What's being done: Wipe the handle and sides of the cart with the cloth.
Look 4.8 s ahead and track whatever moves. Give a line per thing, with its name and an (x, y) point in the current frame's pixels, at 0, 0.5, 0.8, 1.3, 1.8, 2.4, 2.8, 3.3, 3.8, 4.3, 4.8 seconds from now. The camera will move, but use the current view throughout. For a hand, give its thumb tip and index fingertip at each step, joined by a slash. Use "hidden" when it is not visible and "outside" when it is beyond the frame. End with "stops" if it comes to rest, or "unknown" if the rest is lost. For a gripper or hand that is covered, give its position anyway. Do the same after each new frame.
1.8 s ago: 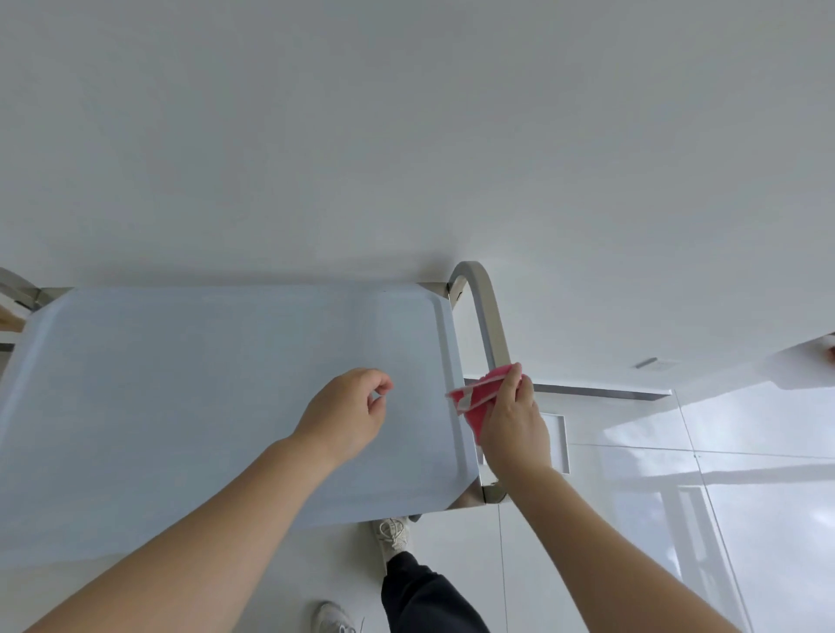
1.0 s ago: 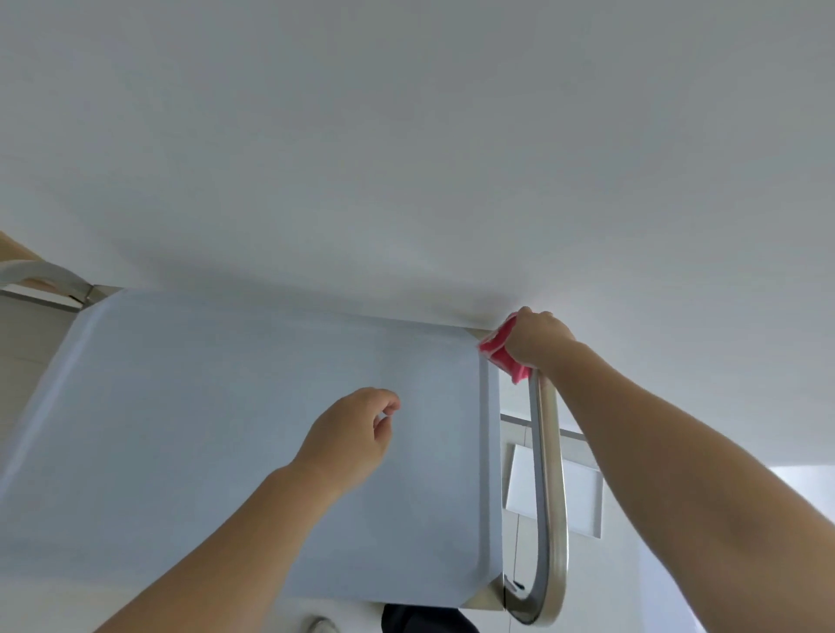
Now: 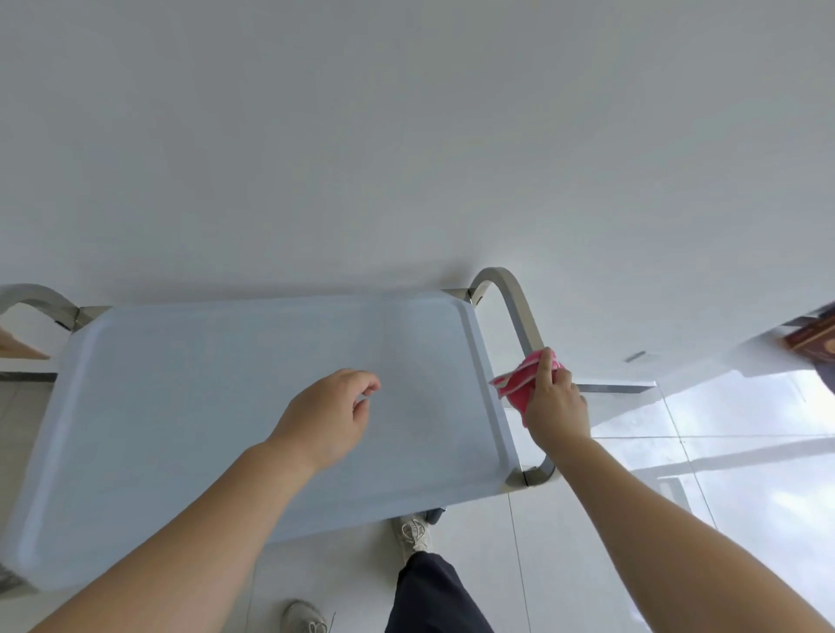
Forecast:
pink cleaning cloth: (524, 380) (521, 380) (514, 334) (234, 332) outside outside outside outside outside (35, 348) (43, 335)
left hand: (360, 396)/(377, 382) (317, 384)/(335, 373) (282, 353)/(299, 340) (232, 346)/(227, 310) outside outside outside outside outside (16, 304)/outside (35, 326)/(25, 311)
right hand: (527, 402)/(548, 350) (527, 399)/(553, 346) (530, 343)/(531, 325) (238, 335)/(261, 321) outside outside outside/(0, 506) (49, 471)/(50, 474) (30, 394)/(29, 400) (85, 323)/(82, 330) (98, 325)/(98, 331)

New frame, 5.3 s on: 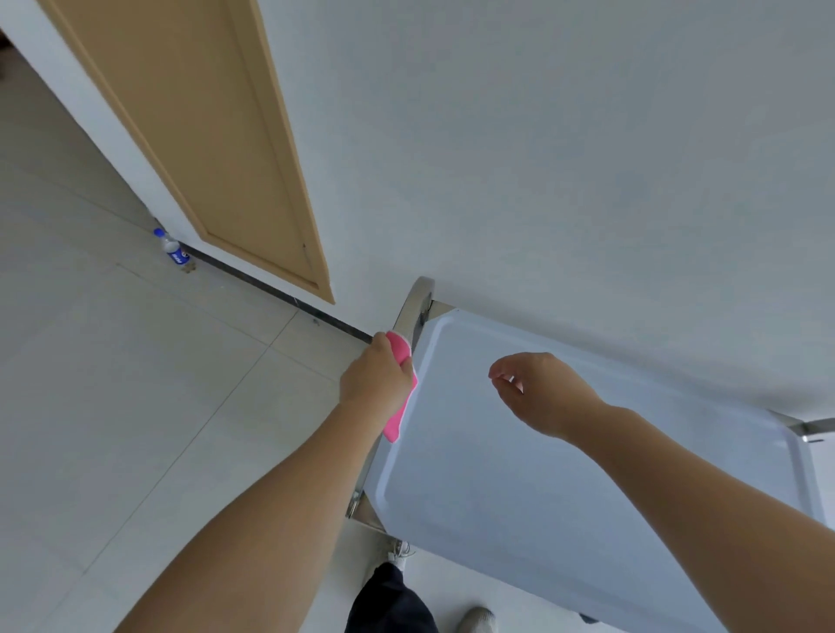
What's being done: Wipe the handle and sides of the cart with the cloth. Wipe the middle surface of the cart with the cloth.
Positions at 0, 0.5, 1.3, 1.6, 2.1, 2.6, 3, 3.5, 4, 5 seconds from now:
pink cleaning cloth: (401, 382) (377, 441) (564, 470) (633, 505) outside outside outside (633, 621) (622, 603) (635, 557)
left hand: (405, 355)/(384, 347) (381, 420)/(353, 396) (576, 419)/(583, 384) (658, 519)/(608, 407) outside outside outside (607, 603)/(609, 584) (591, 583)/(591, 571) (565, 581)/(559, 576)
right hand: (500, 376)/(489, 379) (506, 420)/(493, 422) (568, 476)/(556, 399) (659, 498)/(659, 437) outside outside outside outside/(690, 611) (633, 615)/(623, 596) (635, 567)/(633, 535)

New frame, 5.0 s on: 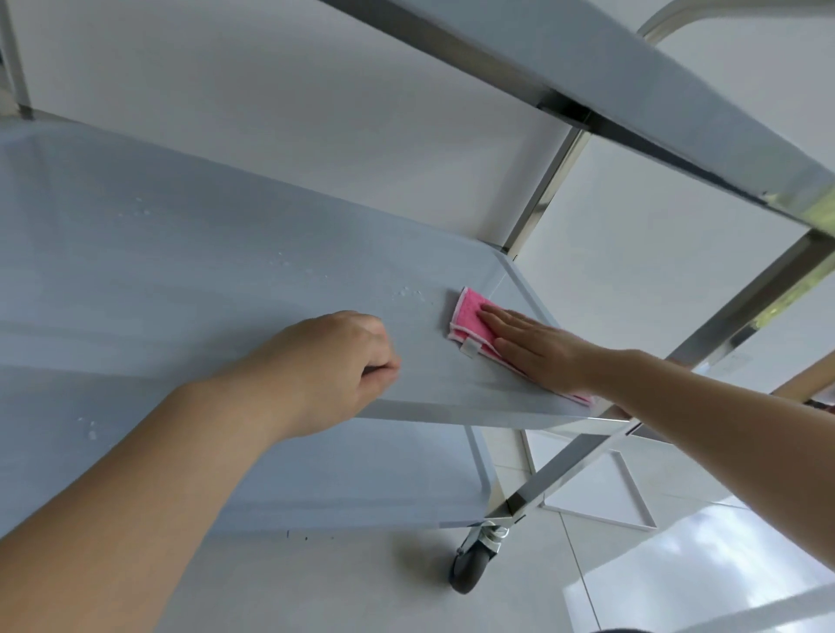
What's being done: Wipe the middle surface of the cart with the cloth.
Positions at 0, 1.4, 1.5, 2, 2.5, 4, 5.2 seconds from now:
pink cleaning cloth: (493, 334) (485, 261) (481, 266) (452, 338) (439, 368) (399, 273) (300, 338)
left hand: (393, 366)/(382, 379) (392, 362)/(394, 367) (394, 361)/(392, 369) (386, 359)/(373, 374) (311, 339)/(300, 343) (252, 338)/(251, 346) (95, 304)/(110, 304)
right hand: (498, 340)/(479, 308) (468, 255)/(467, 247) (467, 259)/(464, 248) (449, 337)/(429, 301) (434, 361)/(402, 323) (387, 264)/(378, 241) (292, 332)/(249, 293)

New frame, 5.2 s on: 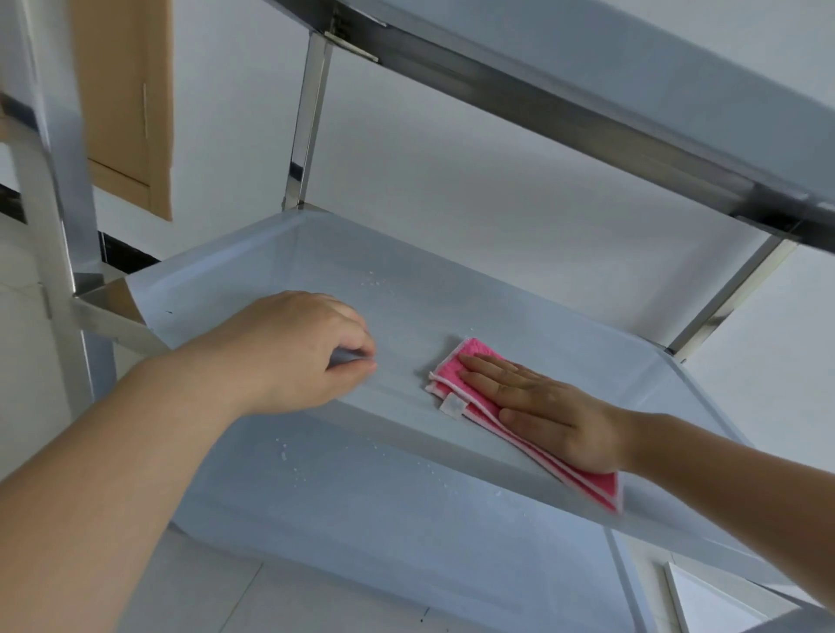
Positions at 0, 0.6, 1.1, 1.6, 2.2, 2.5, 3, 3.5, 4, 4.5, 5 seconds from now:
pink cleaning cloth: (509, 414) (507, 320) (490, 299) (451, 358) (434, 413) (404, 391) (408, 289) (414, 270) (346, 295) (315, 319) (353, 260)
left hand: (375, 358)/(374, 358) (365, 355)/(365, 363) (365, 351)/(356, 365) (357, 335)/(326, 359) (285, 306)/(295, 320) (261, 318)/(260, 342) (211, 323)/(237, 332) (195, 352)/(227, 323) (201, 350)/(225, 318) (191, 345)/(214, 313) (191, 342)/(219, 313)
right hand: (501, 407)/(469, 365) (491, 304)/(486, 288) (468, 286)/(466, 276) (430, 337)/(417, 304) (414, 394)/(389, 346) (382, 375)/(348, 335) (383, 270)/(377, 254) (387, 256)/(387, 247) (314, 270)/(307, 250) (279, 297)/(270, 266) (327, 237)/(326, 231)

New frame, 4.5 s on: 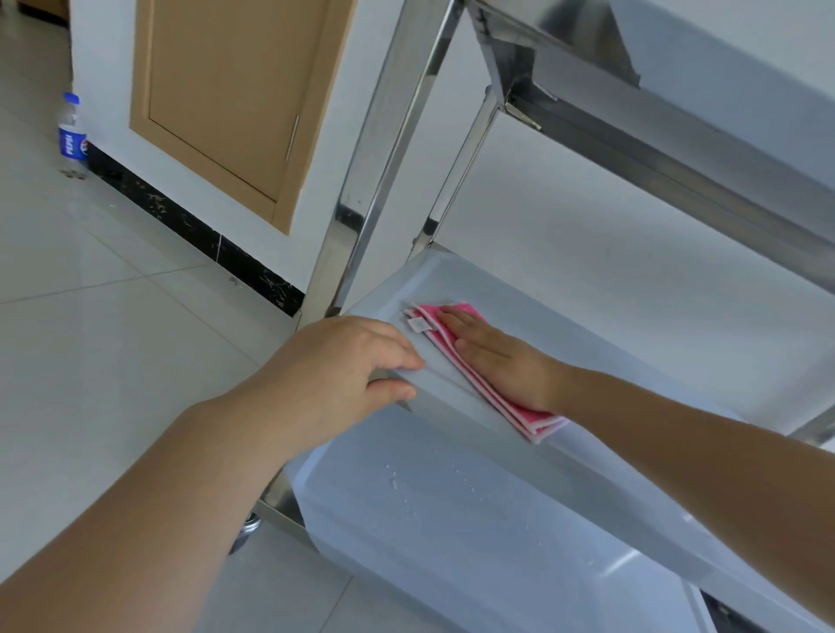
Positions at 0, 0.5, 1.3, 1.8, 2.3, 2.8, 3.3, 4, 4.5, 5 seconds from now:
pink cleaning cloth: (483, 368) (486, 307) (454, 274) (439, 307) (428, 337) (399, 393) (386, 362) (363, 347) (427, 378) (611, 496)
left hand: (418, 386)/(431, 357) (405, 380)/(431, 357) (402, 388)/(429, 354) (398, 385)/(421, 370) (304, 417)/(336, 423) (259, 490)/(298, 494) (252, 496)/(282, 497) (290, 515)/(317, 512) (376, 558)/(393, 553) (506, 624)/(513, 616)
right hand: (457, 343)/(442, 310) (469, 283)/(461, 274) (425, 244)/(419, 248) (413, 285)/(396, 263) (398, 311)/(379, 280) (380, 399)/(335, 343) (352, 412)/(304, 356) (326, 396)/(267, 341) (396, 433)/(344, 379) (578, 552)/(531, 496)

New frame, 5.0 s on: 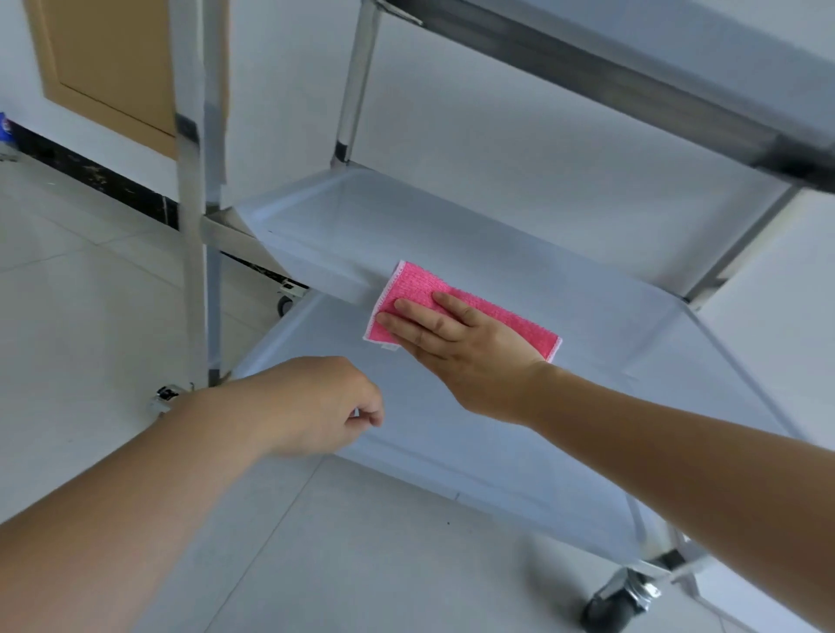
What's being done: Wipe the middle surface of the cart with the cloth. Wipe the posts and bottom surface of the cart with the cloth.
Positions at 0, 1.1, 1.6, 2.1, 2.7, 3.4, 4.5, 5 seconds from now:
pink cleaning cloth: (457, 317) (796, 457) (752, 436) (588, 370) (617, 417) outside outside outside
left hand: (375, 416)/(389, 417) (590, 471)/(593, 474) (556, 471)/(561, 472) (459, 453)/(469, 453) (599, 421)/(573, 368) outside outside outside
right hand: (437, 365)/(391, 326) (794, 499)/(745, 464) (737, 471)/(686, 438) (567, 411)/(526, 371) (629, 403)/(606, 371) outside outside outside

